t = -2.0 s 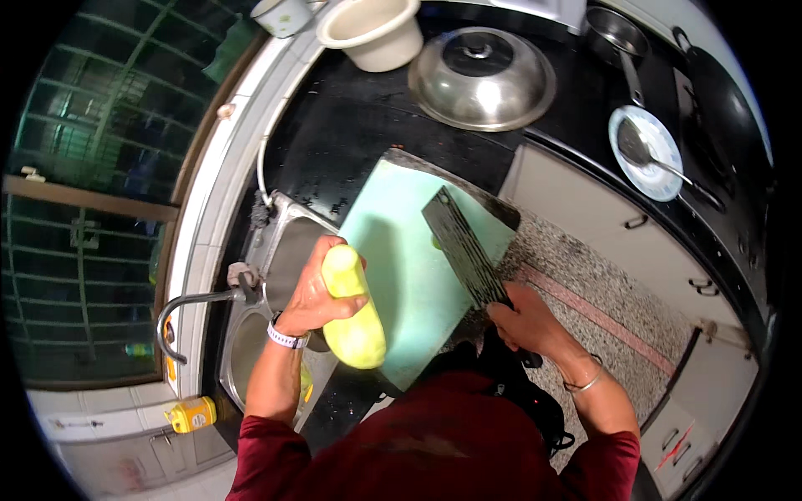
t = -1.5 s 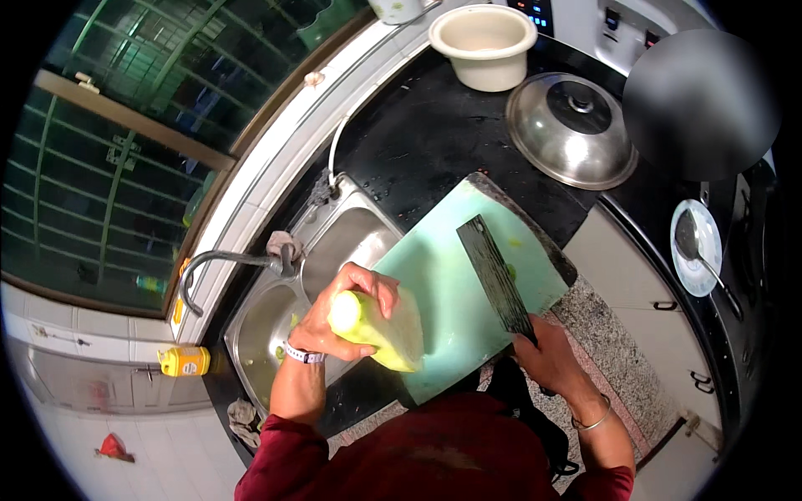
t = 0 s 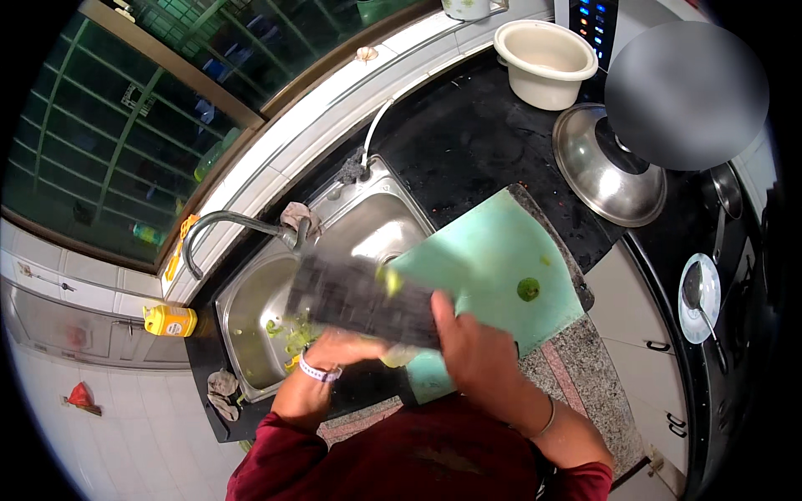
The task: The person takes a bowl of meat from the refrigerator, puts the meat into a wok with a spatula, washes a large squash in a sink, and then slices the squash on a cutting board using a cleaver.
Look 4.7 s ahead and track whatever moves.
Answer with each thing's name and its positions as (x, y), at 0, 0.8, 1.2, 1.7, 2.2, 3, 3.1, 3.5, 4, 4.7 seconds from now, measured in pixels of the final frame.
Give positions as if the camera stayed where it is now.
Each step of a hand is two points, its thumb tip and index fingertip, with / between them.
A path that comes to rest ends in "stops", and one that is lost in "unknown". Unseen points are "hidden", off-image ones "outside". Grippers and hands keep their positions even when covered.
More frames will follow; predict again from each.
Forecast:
steel cleaver: (376, 304) (389, 356) (387, 341) (369, 327) (388, 310) (423, 258) (443, 258) (562, 293) (598, 283) (608, 276)
peeled pale green squash half: (392, 351) (404, 308) (407, 293) (405, 293) (393, 354) (398, 319) (399, 316) (366, 297) (418, 318) (424, 330)
small green squash scrap: (391, 281) (407, 335) (407, 319) (386, 307) (415, 298) (444, 253) (465, 251) (464, 267) (464, 267) (462, 260)
left hand: (400, 330)/(394, 297) (379, 311)/(414, 302) (390, 300)/(397, 285) (364, 294)/(383, 272) (392, 330)/(397, 275) (402, 335)/(395, 291) (391, 324)/(384, 285) (370, 321)/(361, 277) (441, 377)/(456, 364) (457, 266)/(461, 251)
right hand: (458, 329)/(449, 290) (473, 381)/(456, 346) (467, 371)/(455, 332) (433, 363)/(429, 324) (453, 362)/(457, 321) (462, 327)/(472, 287) (477, 329)/(490, 290) (553, 341)/(552, 351) (595, 320)/(594, 334) (609, 319)/(608, 333)

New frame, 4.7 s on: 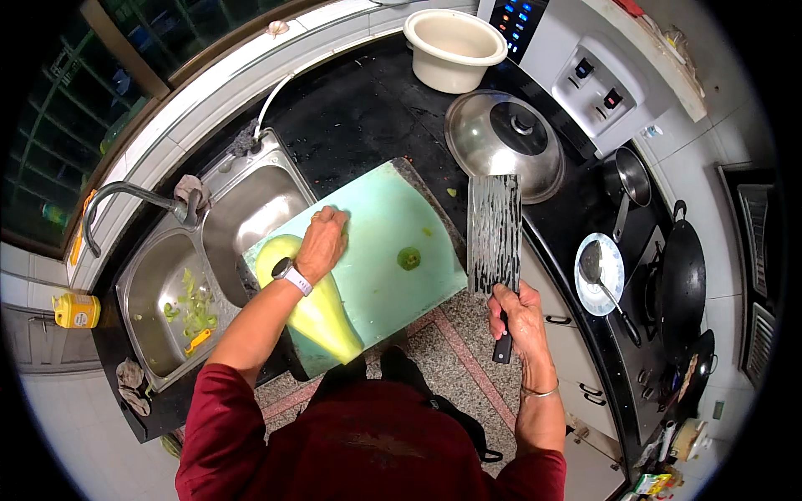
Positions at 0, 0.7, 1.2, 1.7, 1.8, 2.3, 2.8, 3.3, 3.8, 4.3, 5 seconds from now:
steel cleaver: (495, 245) (509, 251) (520, 251) (511, 256) (515, 256) (490, 254) (444, 257) (298, 268) (282, 234) (356, 274) (319, 266)
round green squash end: (409, 258) (409, 258) (409, 258) (409, 258) (409, 258) (408, 259) (349, 249) (264, 317) (167, 341) hidden hidden
left hand: (341, 236)/(345, 221) (420, 238)/(425, 234) (444, 198)/(452, 193) (442, 189)/(448, 183) (429, 191)/(437, 191) (410, 273)/(411, 263) (349, 219)/(353, 232) (251, 283)/(277, 272) (154, 328)/(164, 321) (236, 308)/(229, 297) (312, 290)/(301, 267)
right hand: (498, 286)/(498, 300) (511, 294)/(512, 305) (519, 295)/(521, 306) (511, 304)/(513, 312) (514, 302)/(517, 311) (495, 300)/(497, 307) (464, 291)/(459, 303) (327, 290)/(334, 303) (305, 276)/(310, 291) (369, 319)/(378, 329) (351, 308)/(359, 307)

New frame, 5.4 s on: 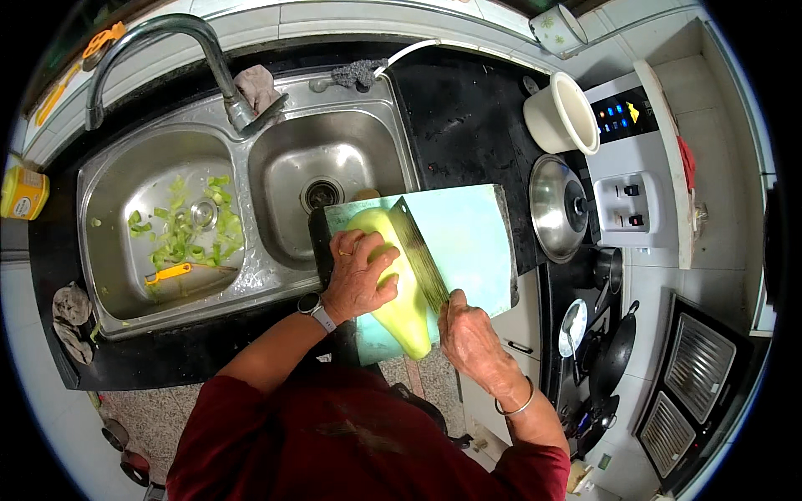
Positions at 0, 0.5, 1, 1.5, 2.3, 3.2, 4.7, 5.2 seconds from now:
steel cleaver: (421, 261) (408, 244) (401, 230) (424, 292) (438, 318) (393, 249) (426, 335) (451, 344)
left hand: (390, 279)/(395, 254) (392, 282)/(396, 257) (393, 277)/(395, 252) (389, 280)/(395, 254) (389, 273)/(386, 252) (390, 289)/(390, 268) (383, 286)/(384, 264) (368, 313)/(389, 274)
right hand: (445, 315)/(454, 316) (427, 290)/(437, 289) (419, 270)/(430, 275) (436, 335)/(446, 337) (452, 356)/(460, 355) (409, 296)/(420, 302) (442, 373)/(451, 375) (467, 384)/(476, 387)

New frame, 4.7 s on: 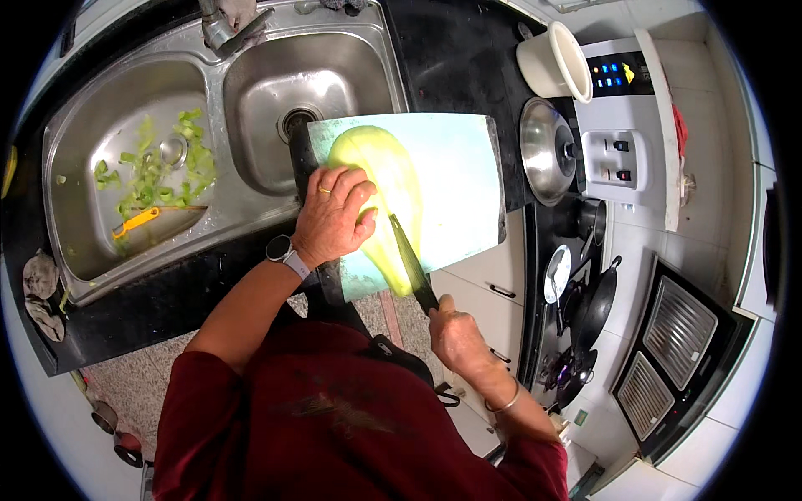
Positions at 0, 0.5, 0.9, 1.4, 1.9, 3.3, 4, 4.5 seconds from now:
steel cleaver: (415, 269) (442, 279) (490, 272) (486, 217) (463, 201) (454, 182) (453, 185) (451, 175)
peeled pale green squash half: (378, 203) (380, 203) (375, 198) (397, 189) (393, 191) (400, 192) stops
left hand: (369, 213)/(372, 188) (352, 244)/(378, 198) (364, 249)/(415, 222) (425, 212)/(427, 169) (443, 205)/(455, 194) (449, 209)/(464, 194) stops
right hand: (432, 311)/(442, 314) (460, 323)/(469, 326) (489, 315)/(493, 322) (489, 261)/(495, 266) (478, 259)/(479, 254) (469, 238)/(469, 233) (464, 242)/(464, 238) (463, 232)/(464, 228)

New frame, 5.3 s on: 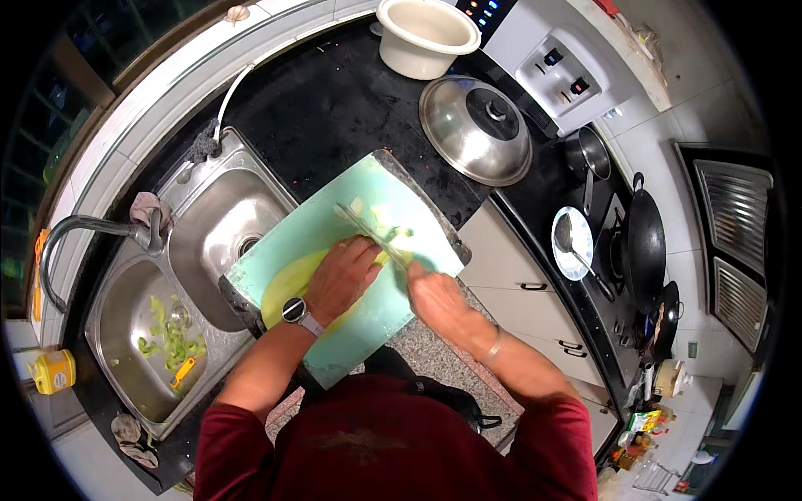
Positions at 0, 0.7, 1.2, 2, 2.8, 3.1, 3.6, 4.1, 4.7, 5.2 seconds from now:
left hand: (378, 269)/(382, 247) (378, 271)/(379, 250) (375, 269)/(376, 250) (373, 270)/(369, 254) (371, 266)/(364, 257) stops
right hand: (421, 283)/(421, 276) (414, 280)/(414, 270) (425, 293)/(422, 284) (423, 300)/(419, 289) (421, 301)/(419, 291) (419, 296)/(416, 288) (420, 297)/(416, 293) stops

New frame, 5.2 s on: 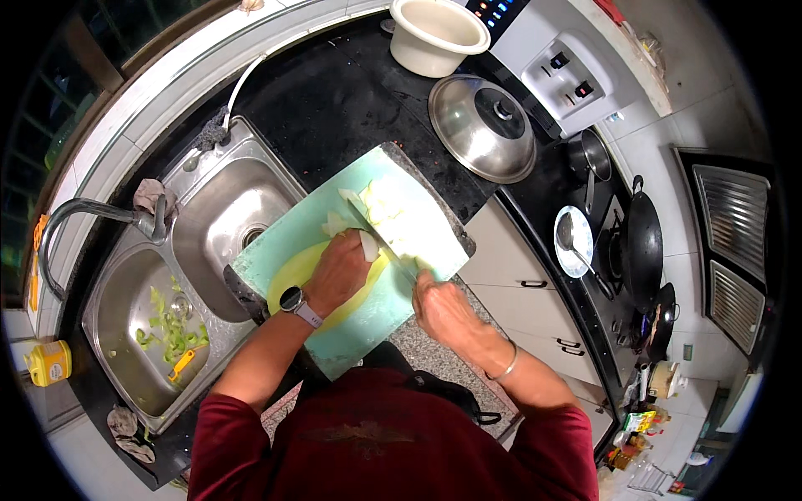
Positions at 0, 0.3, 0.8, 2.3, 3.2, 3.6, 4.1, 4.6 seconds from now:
steel cleaver: (382, 238) (379, 235) (381, 237) (403, 232) (411, 235) stops
peeled pale green squash half: (321, 276) (324, 278) (322, 276) (336, 285) (328, 291) (331, 298) (318, 310) (298, 327)
long peeled squash wedge: hidden hidden hidden hidden hidden (293, 253) (275, 265) (194, 327)
left hand: (376, 254)/(372, 250) (377, 254)/(373, 248) (377, 254)/(373, 250) (340, 278)/(320, 238) (306, 278)/(284, 258) (287, 268)/(282, 252) (267, 268)/(273, 254) (170, 324)/(197, 299)
right hand: (428, 296)/(423, 289) (415, 288)/(415, 280) (420, 293)/(420, 287) (415, 270)/(432, 238) (347, 307)/(349, 292) (342, 306)/(326, 288) (352, 303)/(331, 279) (221, 340)/(201, 320)

